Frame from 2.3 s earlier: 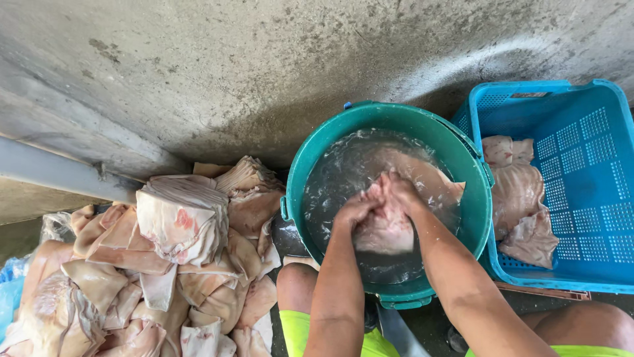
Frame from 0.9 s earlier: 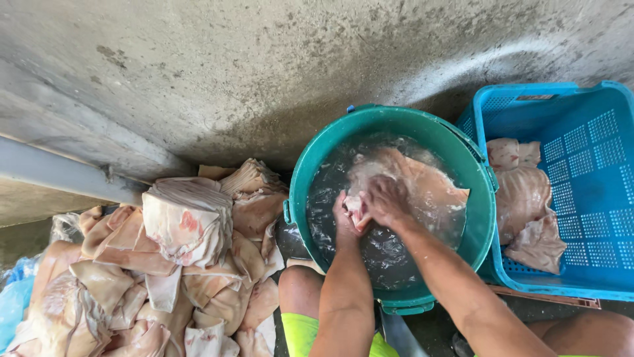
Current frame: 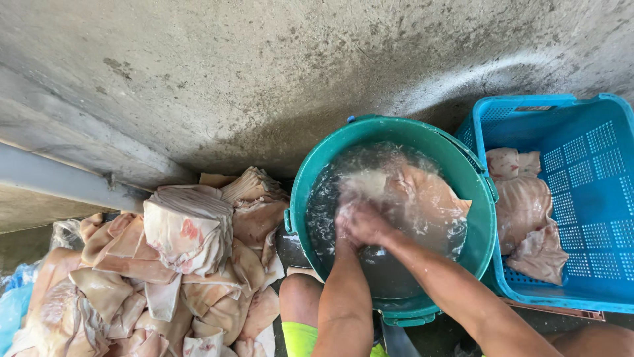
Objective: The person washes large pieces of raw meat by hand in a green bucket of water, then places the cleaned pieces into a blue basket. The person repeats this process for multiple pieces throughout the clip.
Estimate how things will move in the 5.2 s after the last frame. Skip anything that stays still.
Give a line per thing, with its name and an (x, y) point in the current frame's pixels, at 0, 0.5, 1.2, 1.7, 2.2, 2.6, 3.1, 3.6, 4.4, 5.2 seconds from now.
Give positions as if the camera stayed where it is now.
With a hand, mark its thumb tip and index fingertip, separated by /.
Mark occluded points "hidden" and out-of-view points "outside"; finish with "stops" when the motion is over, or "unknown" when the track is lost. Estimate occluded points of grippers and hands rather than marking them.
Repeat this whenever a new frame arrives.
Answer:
pork skin piece with ragged red meat: (365, 190) (366, 202) (367, 197) (370, 208) (413, 156) (446, 154) (534, 143) (565, 167) (531, 160) (537, 173)
left hand: (347, 200)/(361, 201) (360, 199)/(373, 208) (356, 188)/(352, 185) (359, 206)/(354, 203) (401, 173)/(399, 164) (433, 166)/(430, 150) (518, 140)/(518, 128) (550, 163)/(541, 155) (520, 185)/(506, 157) (526, 138)/(524, 108)
right hand: (343, 217)/(345, 220) (357, 209)/(356, 205) (377, 189)/(376, 184) (372, 206)/(374, 201) (423, 165)/(420, 154) (461, 164)/(458, 156) (541, 159)/(540, 153) (579, 175)/(582, 175) (532, 188)/(551, 171) (533, 157)/(534, 142)

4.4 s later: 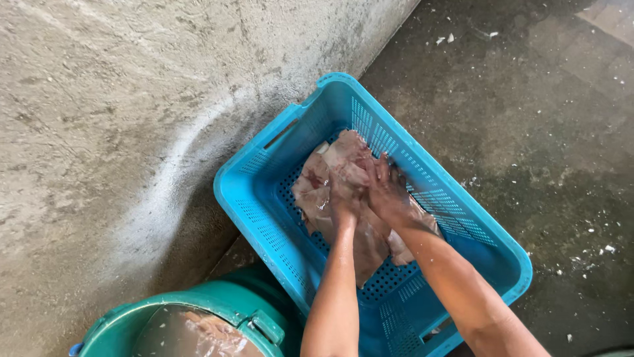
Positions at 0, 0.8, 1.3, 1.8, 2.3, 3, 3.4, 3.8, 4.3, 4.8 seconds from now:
pork skin piece with ragged red meat: (349, 164) (358, 184) stops
flat orange pork skin sheet with pointed corner: (213, 335) (213, 335) (225, 334) (248, 335) outside outside outside outside outside outside
left hand: (361, 191)/(329, 172) (249, 269)/(213, 241) outside/(205, 355) (222, 353)/(249, 336) outside outside outside outside outside outside
right hand: (369, 192)/(372, 163) (263, 303)/(252, 280) (226, 355)/(236, 326) outside/(223, 328) outside/(244, 344) (232, 344)/(249, 318) outside/(254, 323) outside outside outside

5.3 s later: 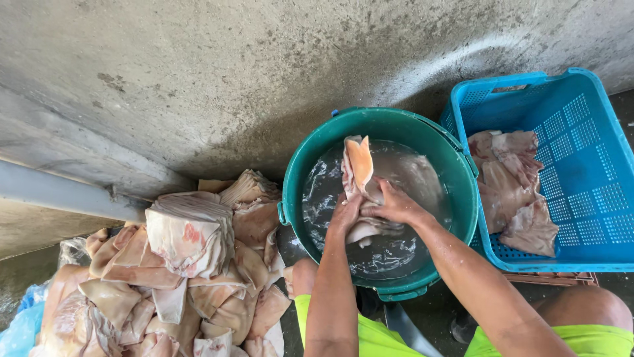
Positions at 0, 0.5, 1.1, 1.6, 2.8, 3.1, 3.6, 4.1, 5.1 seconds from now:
flat orange pork skin sheet with pointed corner: (361, 167) (361, 163) (363, 168) (357, 169) (362, 155) (378, 130) (356, 200) (366, 203) (370, 200)
bunch of pale pink pork skin slabs: (371, 216) (377, 213) (381, 219) (389, 218) (389, 204) (372, 200) hidden hidden hidden
left hand: (359, 192)/(351, 191) (362, 196)/(367, 198) (380, 201)/(366, 191) (382, 192)/(355, 185) (370, 204)/(368, 205) (367, 209)/(345, 192) (354, 181)/(348, 169) (350, 180)/(351, 170) (344, 170)/(363, 159)
right hand: (364, 208)/(377, 177) (374, 195)/(379, 174) (380, 192)/(380, 186) (379, 186)/(374, 168) (370, 167)/(376, 159) (391, 132)/(388, 134) (356, 225)/(352, 211) (360, 213)/(346, 202) (369, 195)/(373, 190)

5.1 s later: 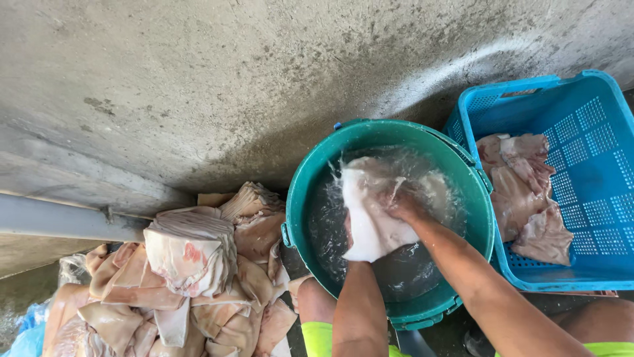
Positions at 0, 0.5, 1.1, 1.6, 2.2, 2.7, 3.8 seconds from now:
flat orange pork skin sheet with pointed corner: (374, 210) (391, 184) (369, 205) (368, 207) (379, 185) (375, 205) (469, 126)
left hand: (349, 184)/(367, 171) (362, 184)/(349, 177) (350, 205)/(357, 207) (345, 202)/(358, 203) (345, 182)/(348, 179) (360, 203)/(359, 204) (460, 127)/(451, 116)
right hand: (372, 202)/(376, 197) (401, 171)/(393, 161) (362, 213)/(358, 197) (371, 211)/(374, 197) (384, 163)/(382, 161) (371, 188)/(380, 171) (495, 110)/(481, 100)

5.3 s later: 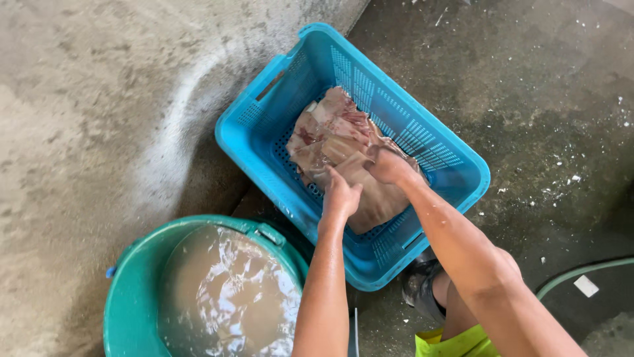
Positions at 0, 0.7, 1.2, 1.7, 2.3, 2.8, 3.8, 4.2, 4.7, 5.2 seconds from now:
flat orange pork skin sheet with pointed corner: (365, 183) (375, 213) stops
bunch of pale pink pork skin slabs: hidden hidden (262, 237) (254, 287) (250, 290) (260, 281) (258, 271) (253, 303) (245, 307) (258, 313)
left hand: (361, 184)/(323, 165) (208, 299)/(202, 282) (256, 291)/(242, 281) (216, 296)/(241, 271) (226, 311)/(228, 300) (234, 314)/(228, 304) (236, 301)/(252, 287) (233, 324)/(235, 309) (232, 326)/(216, 321) (223, 313)/(239, 289)
right hand: (364, 166)/(366, 151) (236, 262)/(235, 243) (264, 259)/(263, 215) (235, 290)/(224, 253) (235, 262)/(255, 230) (251, 256)/(264, 217) (250, 230)/(252, 222) (238, 263)/(250, 245) (236, 269)/(241, 259) (245, 307)/(262, 301)

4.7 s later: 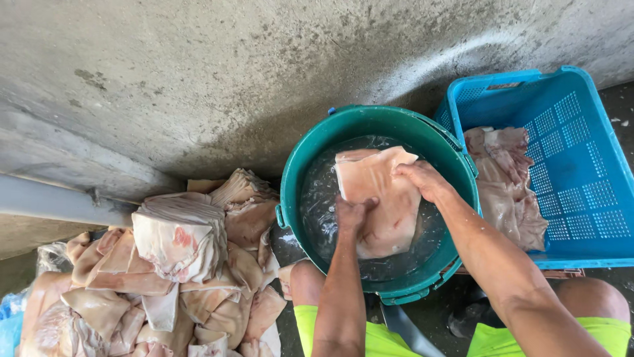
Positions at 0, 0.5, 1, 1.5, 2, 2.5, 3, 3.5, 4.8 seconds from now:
bunch of pale pink pork skin slabs: (379, 200) (386, 210) (356, 211) (361, 202) (350, 202) (362, 193) (367, 182) (378, 195) (365, 198)
left hand: (374, 200)/(352, 195) (364, 192)/(365, 193) (336, 185)/(360, 183) (332, 177)/(354, 171) (320, 171)/(338, 156) (369, 201)/(362, 177) (365, 196)/(355, 178) (351, 200)/(338, 192) (352, 207)/(321, 200)
right hand: (395, 171)/(394, 171) (395, 194)/(406, 200) (380, 211)/(371, 203) (373, 211)/(368, 175) (359, 213)/(360, 191) (371, 194)/(367, 187) (371, 194)/(368, 182) (399, 166)/(397, 166) (389, 176)/(396, 180)

